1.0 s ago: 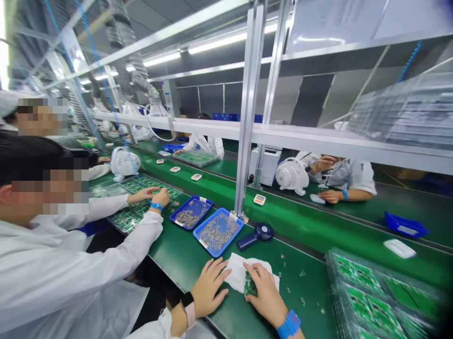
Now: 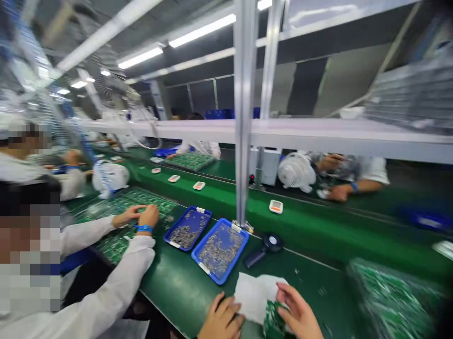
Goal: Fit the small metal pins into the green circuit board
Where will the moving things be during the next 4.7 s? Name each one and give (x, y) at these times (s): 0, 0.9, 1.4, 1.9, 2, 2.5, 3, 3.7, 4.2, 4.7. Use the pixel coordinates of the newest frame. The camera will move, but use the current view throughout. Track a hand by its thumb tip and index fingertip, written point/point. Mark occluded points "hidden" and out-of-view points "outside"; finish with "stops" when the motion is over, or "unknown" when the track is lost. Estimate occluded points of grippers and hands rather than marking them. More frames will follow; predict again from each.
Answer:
green circuit board: hidden (288, 309) (291, 308) (291, 318) (295, 306) (287, 285) (285, 280) (286, 284) (290, 291) (292, 292)
left hand: (239, 327)/(247, 320) (266, 305)/(268, 291) (292, 294)/(297, 300) (289, 295)/(289, 307) (285, 285)/(292, 303) (287, 283)/(285, 289) (284, 277)/(281, 282) (287, 280)/(284, 287) (291, 290)/(290, 294) (292, 291)/(290, 293)

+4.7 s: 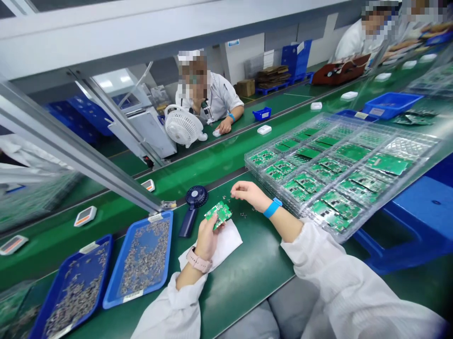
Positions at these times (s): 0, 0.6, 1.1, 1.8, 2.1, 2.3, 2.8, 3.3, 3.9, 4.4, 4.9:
small metal pin: (231, 197) (226, 197) (225, 203) (226, 208) (225, 210) (224, 210) (223, 211) (224, 211) (223, 211) hidden hidden
right hand: (232, 193)/(231, 194) (229, 199)/(226, 195) (227, 202)/(225, 203) (230, 207)/(230, 213) (230, 210)/(230, 216) (230, 213)/(230, 217) (227, 211)/(226, 216) (225, 211)/(226, 213) (225, 211)/(224, 214) (252, 202)/(247, 204) (249, 196)/(246, 198)

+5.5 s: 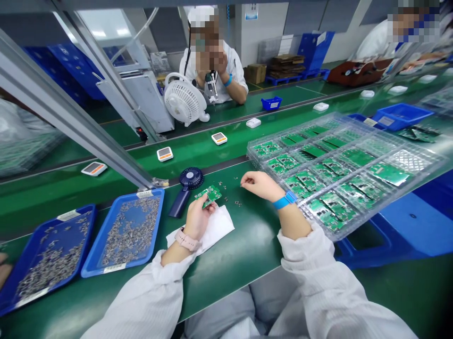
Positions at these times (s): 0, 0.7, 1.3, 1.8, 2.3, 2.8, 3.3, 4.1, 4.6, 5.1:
green circuit board: (208, 196) (208, 195) (211, 196) (211, 197) (210, 198) (212, 198) (325, 151) (312, 147) (307, 149) (300, 152)
small metal pin: (241, 186) (232, 188) (224, 190) (222, 194) (222, 197) hidden hidden hidden hidden hidden
left hand: (209, 192)/(210, 198) (208, 192)/(209, 199) (210, 193)/(213, 199) (212, 194)/(215, 199) (211, 194)/(214, 200) (210, 193)/(218, 199) (206, 193)/(222, 208) stops
right hand: (243, 183)/(240, 184) (257, 188)/(251, 191) (228, 191)/(226, 190) (227, 193)/(224, 196) (226, 196)/(223, 200) (223, 202)/(224, 204) (321, 164)/(317, 167) (311, 147)/(315, 144) unknown

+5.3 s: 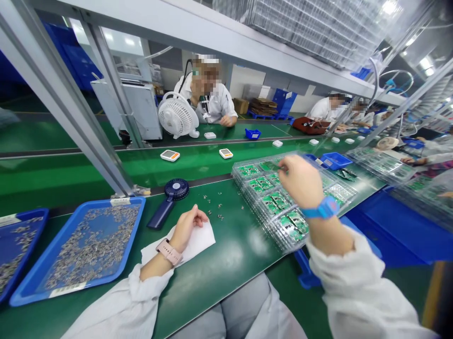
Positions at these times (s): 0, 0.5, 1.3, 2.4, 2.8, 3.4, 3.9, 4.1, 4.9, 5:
green circuit board: (282, 168) (198, 203) (208, 220) (198, 209) stops
small metal pin: hidden hidden hidden hidden (222, 195) (220, 201) (208, 204) (206, 205) stops
left hand: (197, 205)/(206, 219) (194, 204)/(199, 219) (204, 214)/(200, 234) (197, 205)/(197, 223) (198, 205)/(198, 223) (199, 205)/(199, 223) (199, 204)/(199, 220) stops
right hand: (281, 172)/(276, 170) (205, 213)/(202, 207) (213, 212)/(208, 206) (223, 192)/(222, 191) (224, 195)/(224, 196) (221, 200)/(219, 201) (210, 201)/(209, 205) (208, 204)/(208, 209) stops

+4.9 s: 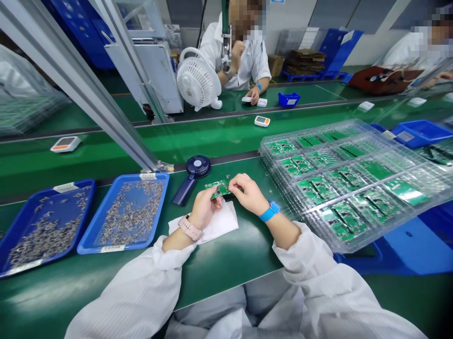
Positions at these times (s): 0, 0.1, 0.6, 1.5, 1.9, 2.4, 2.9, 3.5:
small metal pin: hidden hidden hidden (248, 185) (240, 180) (223, 207) (217, 214) (230, 189)
left hand: (218, 185)/(218, 200) (218, 185)/(218, 200) (217, 184)/(218, 198) (217, 184)/(216, 198) (217, 184)/(217, 198) (207, 180)/(209, 197) (207, 181)/(210, 197) (212, 182)/(214, 198)
right hand: (230, 187)/(230, 192) (230, 187)/(230, 192) (230, 189)/(229, 195) (255, 184)/(248, 185) (243, 183)/(238, 181) (229, 208)/(222, 211) (219, 216)/(217, 218) (232, 192)/(228, 190)

